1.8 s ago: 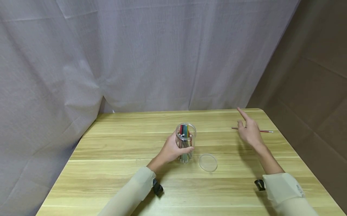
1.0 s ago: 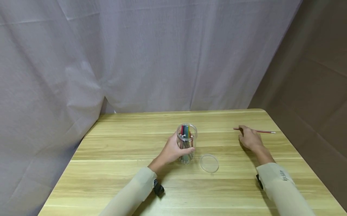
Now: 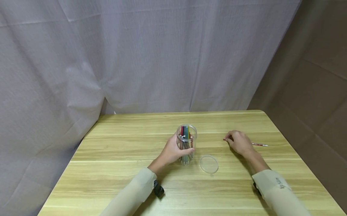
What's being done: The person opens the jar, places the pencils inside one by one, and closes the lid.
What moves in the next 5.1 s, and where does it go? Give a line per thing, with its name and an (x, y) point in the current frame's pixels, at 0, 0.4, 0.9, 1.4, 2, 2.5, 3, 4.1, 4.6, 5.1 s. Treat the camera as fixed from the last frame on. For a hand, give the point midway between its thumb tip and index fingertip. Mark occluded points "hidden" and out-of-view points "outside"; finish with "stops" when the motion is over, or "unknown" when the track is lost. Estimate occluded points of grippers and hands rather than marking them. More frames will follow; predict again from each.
red pencil: (253, 144) (246, 144) (211, 136) (216, 142) (213, 134) (215, 128) (214, 121) (190, 137) (190, 137) (188, 132)
right hand: (231, 138) (223, 139) (216, 135) (214, 130) (218, 122) (225, 116) (231, 110) (198, 135) (197, 136) (205, 131)

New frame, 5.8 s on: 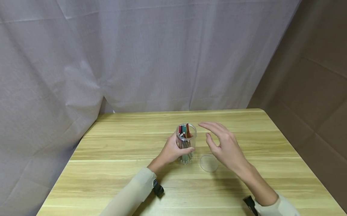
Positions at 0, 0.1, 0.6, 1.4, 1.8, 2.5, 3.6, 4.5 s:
right hand: (208, 129) (204, 129) (197, 127) (213, 132) (199, 137) (197, 139) (208, 134) (210, 161)

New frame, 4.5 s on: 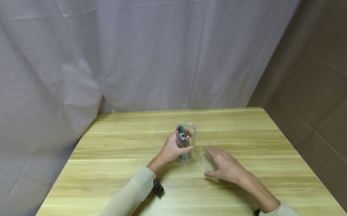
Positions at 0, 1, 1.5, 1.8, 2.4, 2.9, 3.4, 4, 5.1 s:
clear round plastic jar lid: (208, 162) (210, 159) (212, 133) (209, 124) (189, 127) (187, 130) stops
right hand: (209, 160) (213, 155) (215, 131) (212, 123) (193, 126) (190, 131) stops

